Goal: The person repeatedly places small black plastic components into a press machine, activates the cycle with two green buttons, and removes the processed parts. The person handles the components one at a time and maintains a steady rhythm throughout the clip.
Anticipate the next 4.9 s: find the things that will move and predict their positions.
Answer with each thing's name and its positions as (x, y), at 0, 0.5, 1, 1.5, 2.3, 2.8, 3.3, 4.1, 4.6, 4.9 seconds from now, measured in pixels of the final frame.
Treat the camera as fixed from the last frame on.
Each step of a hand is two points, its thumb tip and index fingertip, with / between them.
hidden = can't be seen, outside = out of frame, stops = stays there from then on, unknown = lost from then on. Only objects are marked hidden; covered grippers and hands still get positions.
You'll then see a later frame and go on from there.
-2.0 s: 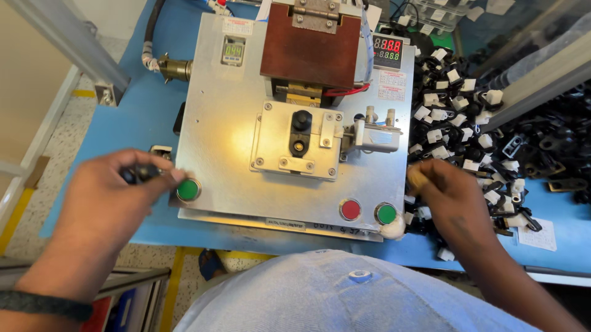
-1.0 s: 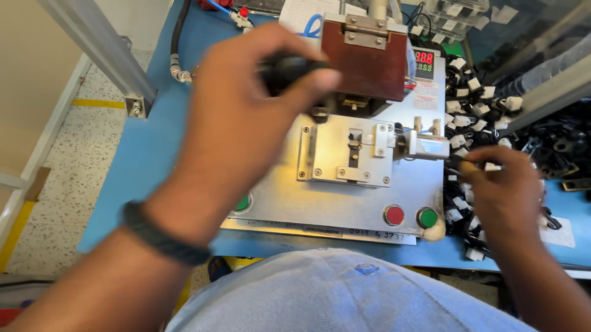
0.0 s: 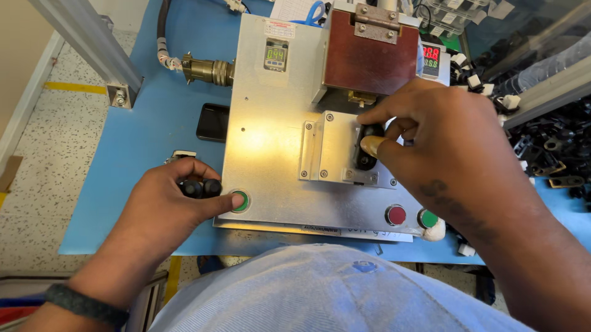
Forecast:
bunch of black plastic parts: (191, 188) (193, 194) (197, 190) (196, 193) outside hidden hidden hidden hidden hidden
black plastic component: (211, 188) (210, 193) (207, 189) (205, 191) outside hidden hidden hidden hidden hidden
black plastic component: (368, 147) (363, 151) (351, 146) (346, 146) (360, 151) (360, 144) (369, 143) (360, 142) stops
left hand: (245, 197)/(220, 192) (245, 199)/(226, 196) (244, 199)/(225, 198) (245, 198)/(224, 200) (18, 215)/outside unknown
right hand: (374, 148)/(367, 121) (362, 149)/(361, 124) (377, 146)/(377, 113) (432, 225)/(432, 212) (356, 161)/(360, 140) (362, 151)/(367, 150) (372, 137)/(372, 141) (424, 220)/(425, 213) (417, 214)/(415, 198) (469, 162)/(472, 156)

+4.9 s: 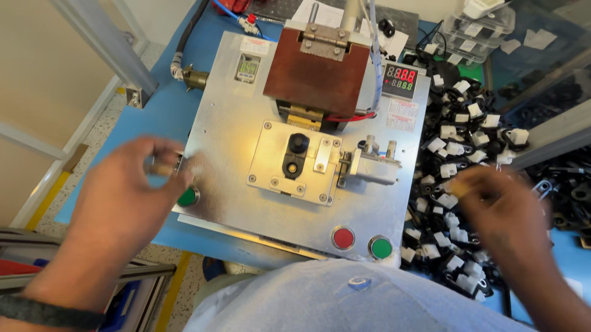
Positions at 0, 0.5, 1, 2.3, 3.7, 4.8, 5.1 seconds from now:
black plastic component: (295, 156) (299, 156) (282, 157) (160, 194) (165, 197) stops
black plastic component: hidden (467, 167) (350, 150) (311, 161) (290, 157) stops
left hand: (196, 177)/(177, 155) (300, 161)/(293, 135) (274, 138)/(262, 127) (189, 200)/(191, 199) (183, 216)/(188, 185) (184, 203)/(188, 197) (189, 200)/(191, 197)
right hand: (450, 197)/(457, 190) (470, 174)/(473, 153) (303, 139)/(304, 117) (379, 248)/(386, 240) (273, 155)/(266, 150) (379, 249)/(386, 242) (373, 243)/(381, 241)

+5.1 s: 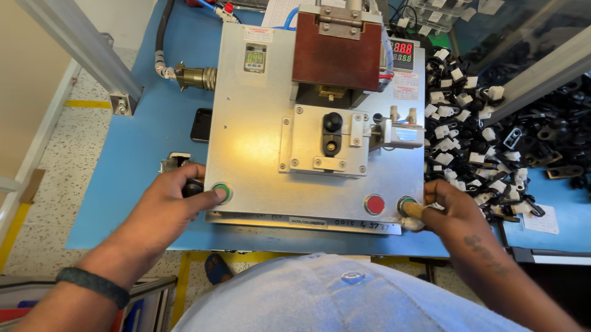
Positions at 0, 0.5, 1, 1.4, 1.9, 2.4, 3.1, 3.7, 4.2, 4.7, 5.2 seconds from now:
black plastic component: (192, 188) (208, 156) (315, 131) (191, 88) (159, 178) (180, 181) (165, 192) (164, 191) (179, 182) stops
black plastic component: (331, 134) (331, 134) (333, 133) (237, 89) (193, 181) (199, 178) (184, 187) (190, 182) (201, 183) (199, 182) (195, 182)
black plastic component: hidden hidden hidden (349, 137) (333, 135) stops
left hand: (226, 191)/(222, 189) (249, 160)/(235, 142) (350, 134)/(338, 115) (243, 84)/(231, 75) (188, 169)/(188, 165) (224, 192)/(214, 183) (197, 181)/(200, 182) (199, 176)/(198, 176) (223, 189)/(219, 186) stops
right hand: (404, 206)/(406, 204) (459, 157)/(459, 142) (440, 162)/(439, 148) (358, 124)/(369, 119) (308, 112)/(330, 113) (411, 208)/(413, 199) (354, 145)/(361, 120) (328, 121)/(322, 116) (327, 116)/(322, 110) (411, 210)/(413, 203) (404, 208)/(407, 208)

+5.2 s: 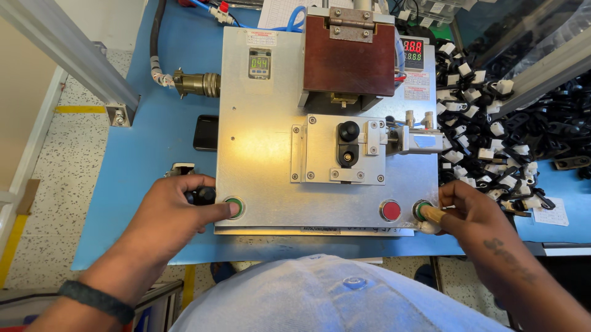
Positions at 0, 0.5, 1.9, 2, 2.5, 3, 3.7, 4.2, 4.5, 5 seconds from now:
black plastic component: (191, 196) (193, 195) (283, 131) (314, 131) (236, 99) (191, 191) (197, 196) (160, 228) (140, 237) (176, 193)
black plastic component: (207, 196) (206, 194) (296, 128) (327, 128) (250, 92) (205, 186) (210, 188) (180, 212) (162, 221) (196, 186)
black plastic component: (348, 144) (348, 144) (348, 144) (348, 144) (277, 96) hidden hidden hidden hidden hidden
black plastic component: hidden hidden hidden hidden (364, 144) (355, 142) (346, 140) (346, 140) (350, 137) (352, 143)
left hand: (240, 206)/(230, 202) (240, 206)/(231, 204) (328, 138)/(314, 117) (359, 138)/(345, 107) (280, 100)/(265, 90) (234, 198)/(216, 186) (241, 204)/(226, 191) (204, 210)/(202, 206) (187, 217)/(183, 209) (217, 191)/(212, 190)
right hand: (424, 208)/(426, 207) (423, 208)/(423, 206) (434, 160)/(427, 144) (438, 160)/(432, 145) (376, 134)/(373, 118) (346, 135)/(345, 115) (426, 211)/(421, 204) (367, 152)/(372, 125) (344, 146)/(344, 136) (356, 133)/(352, 136)

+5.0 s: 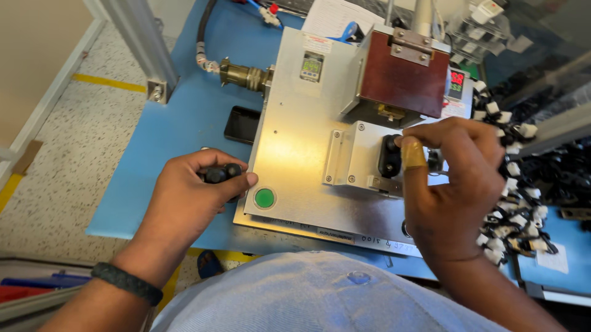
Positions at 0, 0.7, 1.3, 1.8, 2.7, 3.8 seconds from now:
black plastic component: (212, 175) (232, 179) (230, 178) (223, 182) hidden (223, 187)
black plastic component: (232, 172) (246, 182) (244, 179) (240, 177) hidden hidden
black plastic component: (390, 156) (394, 158) (394, 158) (394, 158) (388, 128) hidden
black plastic component: hidden hidden hidden hidden (399, 149) (369, 156)
left hand: (252, 180)/(246, 178) (273, 199)/(247, 185) (264, 203)/(241, 200) (265, 189)/(246, 180) (395, 135)/(393, 120) (259, 201)/(237, 182)
right hand: (405, 146)/(403, 148) (456, 228)/(465, 217) (437, 230)/(438, 230) (463, 197)/(457, 181) (429, 147)/(427, 131) (441, 237)/(453, 227)

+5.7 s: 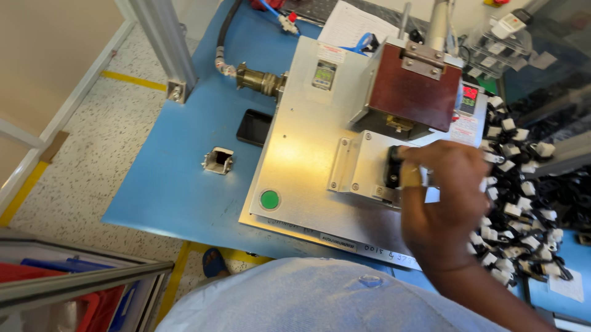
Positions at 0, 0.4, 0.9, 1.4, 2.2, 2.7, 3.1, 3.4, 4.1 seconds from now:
black plastic component: (394, 167) (388, 168) (389, 166) (389, 166) (389, 166) (389, 166) (387, 166) (386, 166) (220, 170)
black plastic component: hidden hidden hidden hidden hidden hidden (466, 192) (509, 190) (388, 163)
left hand: (52, 215)/(32, 207) (265, 198)/(257, 188) (270, 201)/(263, 187) (270, 201)/(263, 187) (272, 204)/(262, 193) (268, 197)/(250, 183) (403, 177)/(397, 144) (413, 167)/(402, 147) (234, 167)/(233, 163)
right hand: (413, 161)/(408, 158) (412, 173)/(404, 159) (450, 247)/(448, 240) (445, 242)/(446, 241) (447, 245)/(439, 242) (460, 229)/(452, 227) (478, 204)/(461, 186) (519, 192)/(513, 174) (383, 159)/(393, 144)

